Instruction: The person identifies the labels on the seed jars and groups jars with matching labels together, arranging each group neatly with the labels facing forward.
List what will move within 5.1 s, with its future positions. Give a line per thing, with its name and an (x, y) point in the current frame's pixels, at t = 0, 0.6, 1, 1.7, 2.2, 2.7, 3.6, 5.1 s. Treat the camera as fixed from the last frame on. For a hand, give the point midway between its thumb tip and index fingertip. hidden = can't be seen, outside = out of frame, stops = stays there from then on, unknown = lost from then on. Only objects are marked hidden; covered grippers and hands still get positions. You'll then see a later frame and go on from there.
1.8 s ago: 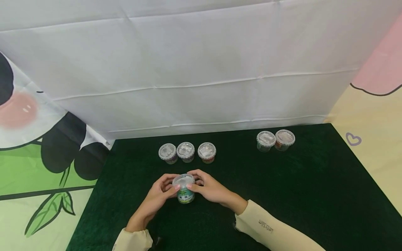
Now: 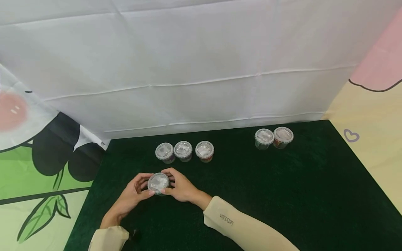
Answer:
left hand: (149, 182) (147, 178) (142, 170) (173, 173) (202, 177) (215, 172) (233, 164) (250, 143)
right hand: (157, 180) (161, 178) (176, 175) (207, 169) (222, 166) (238, 162) (261, 153) (264, 147)

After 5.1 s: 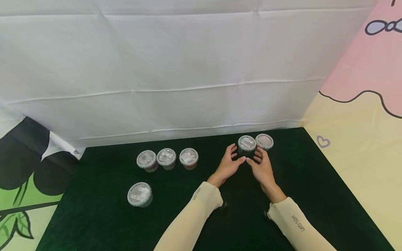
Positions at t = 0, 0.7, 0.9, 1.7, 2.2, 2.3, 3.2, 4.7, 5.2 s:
seed jar with green label: (247, 146) (247, 146) (246, 146) (239, 154) (233, 166) (232, 168) (218, 174) (214, 182) (211, 184)
left hand: (234, 149) (234, 143) (233, 144) (226, 153) (221, 157) (221, 158) (209, 166) (202, 172) (200, 175)
right hand: (247, 152) (245, 152) (245, 151) (238, 152) (232, 158) (231, 159) (219, 165) (213, 170) (209, 173)

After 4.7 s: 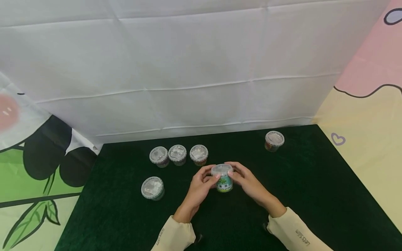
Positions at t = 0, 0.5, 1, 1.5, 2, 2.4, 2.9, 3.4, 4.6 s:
seed jar with green label: (223, 178) (220, 179) (214, 180) (202, 180) (192, 182) (186, 184) (180, 186) (177, 185) (175, 186)
left hand: (211, 168) (210, 171) (204, 173) (193, 175) (182, 180) (178, 182) (175, 184) (172, 184) (198, 181)
right hand: (222, 167) (219, 169) (212, 171) (200, 174) (190, 177) (183, 180) (178, 182) (174, 182) (210, 171)

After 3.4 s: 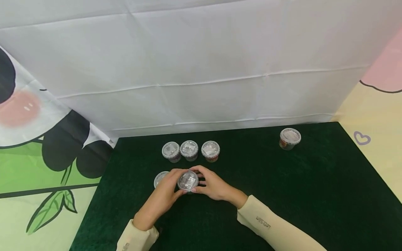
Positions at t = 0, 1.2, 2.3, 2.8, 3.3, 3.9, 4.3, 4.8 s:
left hand: (183, 180) (209, 178) (239, 170) (245, 166) (251, 161) (260, 155) (265, 150) (271, 148)
right hand: (185, 178) (222, 168) (260, 162) (271, 158) (281, 152) (291, 148) (292, 146) (293, 143)

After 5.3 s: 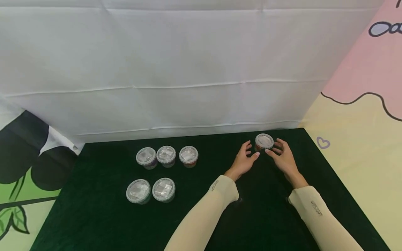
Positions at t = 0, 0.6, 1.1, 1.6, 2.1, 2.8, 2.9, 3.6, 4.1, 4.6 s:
seed jar with red label: (264, 143) (264, 143) (262, 147) (255, 154) (248, 162) (235, 169) (235, 170) (227, 174) (221, 175) (219, 177)
left hand: (248, 146) (253, 142) (250, 146) (243, 151) (237, 156) (226, 162) (225, 163) (217, 166) (212, 169) (208, 169)
right hand: (266, 143) (263, 142) (260, 145) (253, 151) (246, 156) (234, 161) (233, 162) (226, 165) (221, 168) (219, 168)

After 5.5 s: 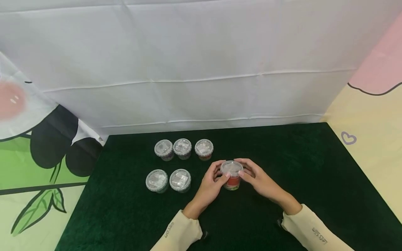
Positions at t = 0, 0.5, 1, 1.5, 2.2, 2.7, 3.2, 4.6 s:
seed jar with red label: (232, 174) (231, 174) (228, 174) (229, 174) (232, 178) (231, 176) (231, 167) (228, 150)
left hand: (221, 166) (220, 166) (218, 165) (218, 165) (220, 168) (220, 167) (222, 161) (220, 149)
right hand: (232, 165) (230, 165) (232, 163) (229, 166) (228, 168) (230, 167) (229, 161) (225, 148)

